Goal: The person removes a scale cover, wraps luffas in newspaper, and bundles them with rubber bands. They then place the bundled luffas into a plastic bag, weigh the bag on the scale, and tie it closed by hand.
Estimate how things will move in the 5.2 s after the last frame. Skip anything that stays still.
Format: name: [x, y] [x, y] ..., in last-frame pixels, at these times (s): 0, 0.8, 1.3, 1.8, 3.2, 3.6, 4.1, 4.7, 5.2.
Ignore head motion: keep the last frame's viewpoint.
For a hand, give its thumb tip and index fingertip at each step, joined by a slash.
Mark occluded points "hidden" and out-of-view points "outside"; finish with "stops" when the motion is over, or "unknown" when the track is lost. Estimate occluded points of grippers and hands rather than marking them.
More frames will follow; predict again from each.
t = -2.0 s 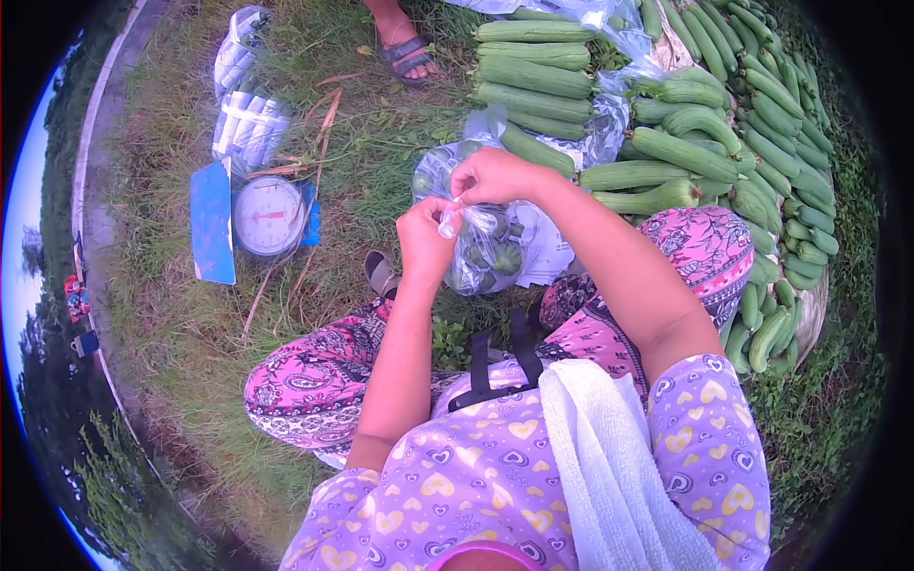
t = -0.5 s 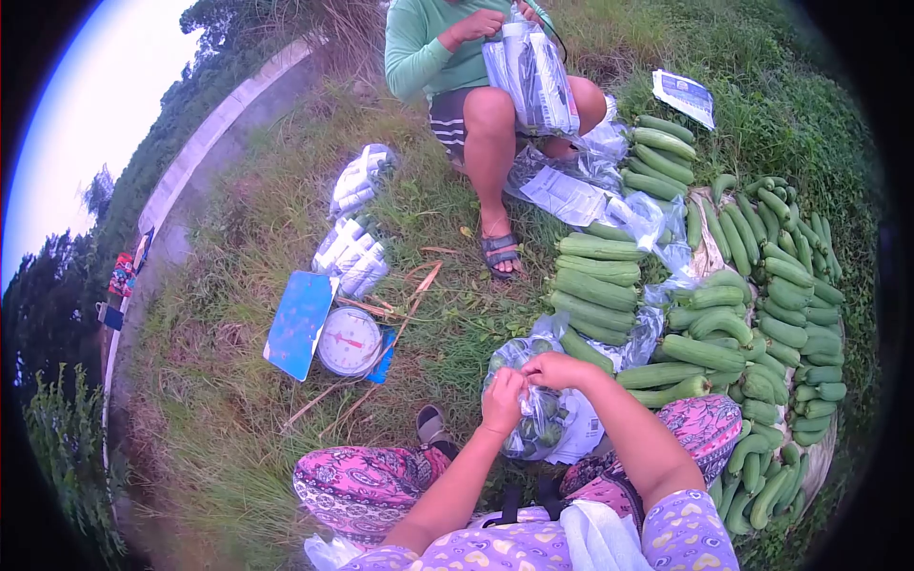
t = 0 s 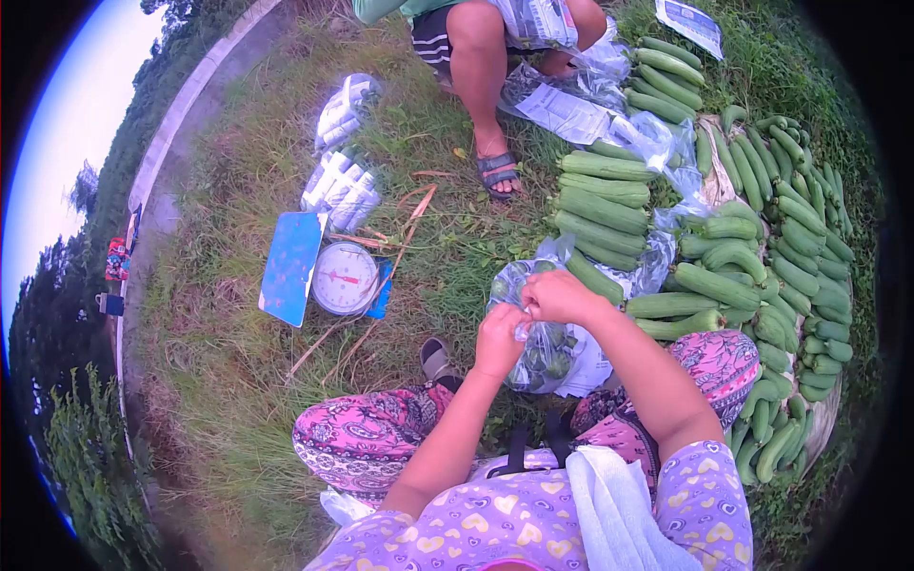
knotted clear bag of luffas: [537, 337] [531, 325] [539, 320] [533, 328] [352, 380] [205, 452] [289, 513] [327, 529] [318, 525]
left hand: [527, 323]/[526, 320] [547, 336]/[532, 317] [547, 320]/[528, 305] [538, 312]/[527, 306] [320, 353]/[322, 365] [202, 428]/[207, 419] [276, 529]/[272, 526] [305, 538]/[313, 536] [244, 453]/[239, 454]
right hand: [534, 310]/[533, 304] [548, 286]/[548, 278] [559, 287]/[562, 276] [549, 339]/[547, 321] [558, 259]/[555, 255] [519, 271]/[520, 267] [525, 293]/[527, 287] [601, 257]/[603, 249] [726, 256]/[725, 249]

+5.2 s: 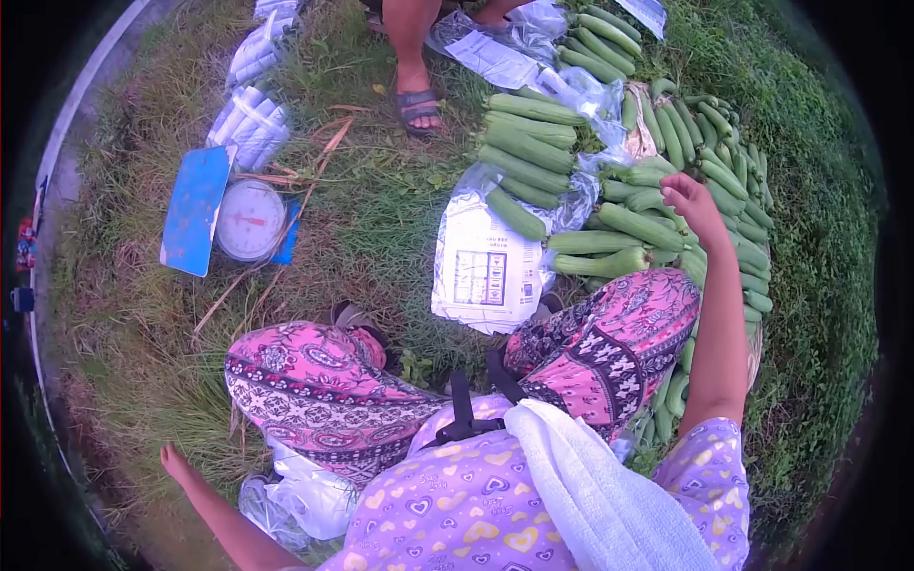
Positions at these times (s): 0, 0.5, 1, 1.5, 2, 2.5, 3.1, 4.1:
left hand: [166, 440]/[161, 443] [335, 267]/[339, 214] [373, 248]/[375, 218] [402, 259]/[399, 225] [379, 282]/[371, 248] [387, 273]/[380, 234] [371, 224]/[352, 206] [503, 359]/[484, 347]
right hand: [666, 191]/[663, 186] [699, 226]/[697, 217] [682, 400]/[681, 398] [708, 330]/[708, 328] [566, 216]/[566, 212] [532, 212]/[534, 210] [637, 222]/[634, 218] [554, 243]/[549, 242]

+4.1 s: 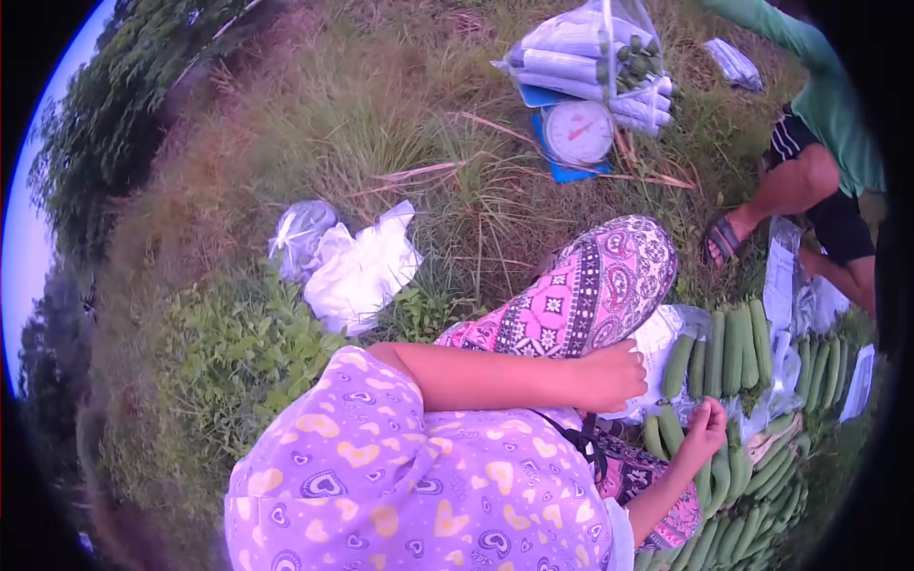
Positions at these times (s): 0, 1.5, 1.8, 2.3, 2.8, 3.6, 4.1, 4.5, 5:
white plastic bag of spare bags: [361, 274] [393, 268] [433, 283] stops
left hand: [622, 410]/[625, 391] [394, 286]/[374, 270] [390, 245]/[382, 265] [383, 276]/[382, 277] [392, 290]/[383, 285] [436, 201]/[434, 187] [654, 274]/[652, 261] [637, 327]/[631, 311] [638, 340]/[638, 320]
right hand: [707, 406]/[705, 402] [731, 414]/[730, 417] [732, 415]/[732, 417] [732, 419]/[731, 421] [727, 418]/[727, 419] [650, 351]/[658, 346] [670, 371]/[693, 371] [667, 371]/[690, 371] [674, 376]/[693, 371]

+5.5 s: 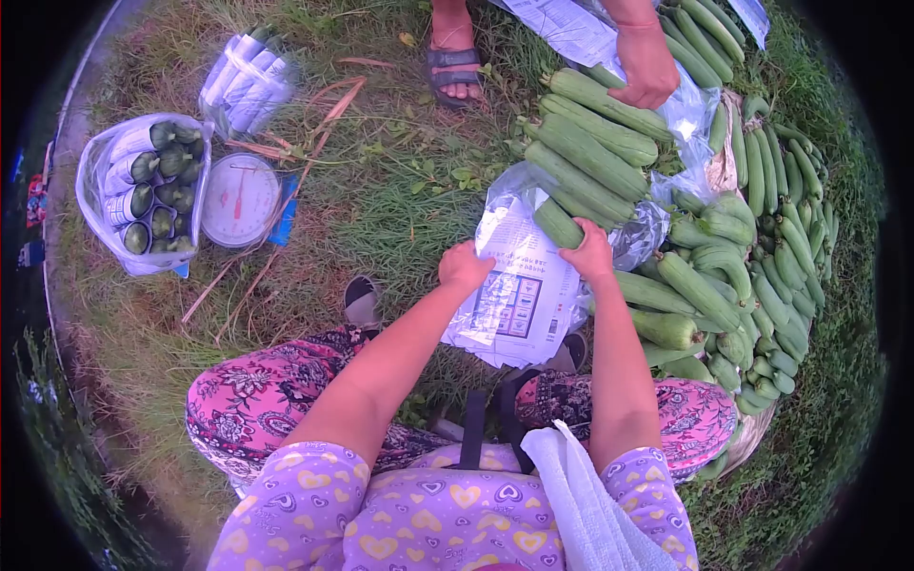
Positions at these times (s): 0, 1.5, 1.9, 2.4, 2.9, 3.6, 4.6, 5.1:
stack of newspaper sheets: [514, 290] [458, 315] [384, 329] [318, 314] [299, 268] [349, 222] [337, 224] [321, 209]
flat clear plastic packet: [503, 207] [448, 204] [354, 220] [268, 217] [246, 186] [305, 196] [299, 203] [302, 213]
crinkled clear plastic sheet: [637, 236] [637, 236] [637, 236] [449, 226] [450, 160] [433, 81] stops
left hand: [493, 261]/[474, 250] [426, 291]/[425, 269] [344, 304]/[345, 281] [271, 291]/[268, 267] [251, 247]/[259, 229] [306, 219]/[313, 214] [299, 227]/[316, 225] [303, 223]/[327, 226]
right hand: [563, 252]/[577, 220] [569, 251]/[583, 218] [563, 256]/[580, 223] [465, 255]/[479, 242] [489, 141]/[486, 138] [385, 175]/[379, 147] [375, 197]/[383, 186] [369, 171]/[375, 162]

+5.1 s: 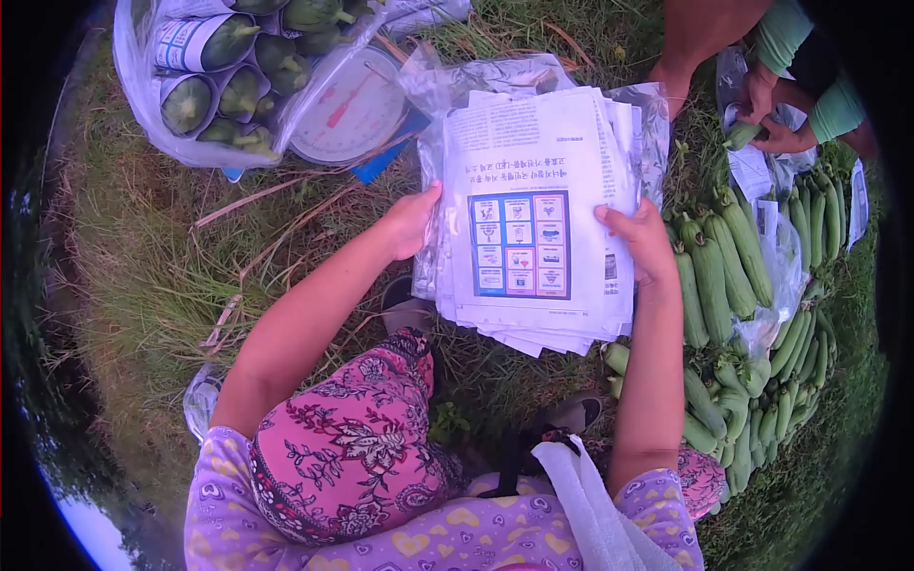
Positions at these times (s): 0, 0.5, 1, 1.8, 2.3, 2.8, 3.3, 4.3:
stack of newspaper sheets: [533, 221] [567, 190] [571, 203] stops
flat clear plastic packet: [431, 164] [461, 161] [461, 182] stops
white plastic bag of spare bags: [284, 482] [284, 482] [284, 482] [269, 454] [263, 454] [252, 443] stops
empty clear plastic bag: hidden hidden hidden hidden [239, 411] [164, 548] [322, 414] [541, 330]
left hand: [440, 185]/[461, 200] [444, 199]/[432, 191] [165, 449]/[159, 426] [282, 424]/[260, 416] [216, 454]/[212, 449] unknown
right hand: [598, 210]/[596, 195] [613, 188]/[619, 174] [680, 235]/[680, 205] [686, 452]/[691, 436] [684, 355]/[683, 334] [693, 345]/[689, 326] unknown

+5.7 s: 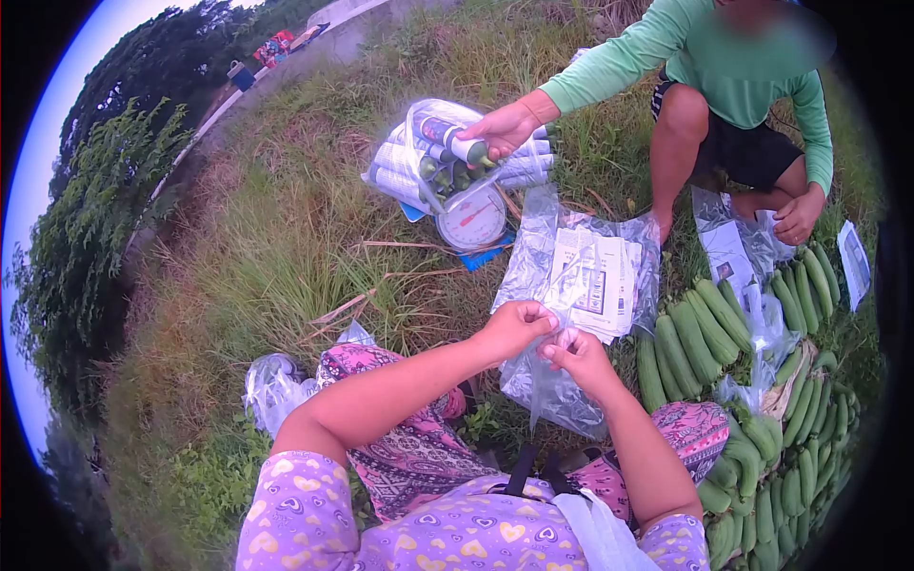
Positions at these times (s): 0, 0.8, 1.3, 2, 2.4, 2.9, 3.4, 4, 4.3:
empty clear plastic bag: [554, 371] [621, 325] [662, 358] stops
newspaper-wrapped luffa: [451, 138] [451, 138] [451, 138] [457, 176] [402, 176] [395, 156] [369, 150] stops
large open clear bag of wrapped luffas: [428, 160] [428, 160] [428, 160] [435, 156] [412, 155] [406, 159] [400, 164] [405, 163] [405, 159]
left hand: [555, 322]/[555, 326] [532, 305]/[528, 295] [437, 179]/[415, 169] [394, 158]/[399, 166] [390, 155]/[387, 158] [392, 154]/[384, 152] [401, 157]/[391, 154] stops
right hand: [545, 348]/[557, 354] [737, 286]/[740, 297] [610, 250]/[599, 216] [532, 195]/[520, 169] [469, 206]/[473, 175] [448, 172]/[465, 151] [405, 156]/[413, 150] [416, 151]/[427, 141] [396, 145]/[413, 138]

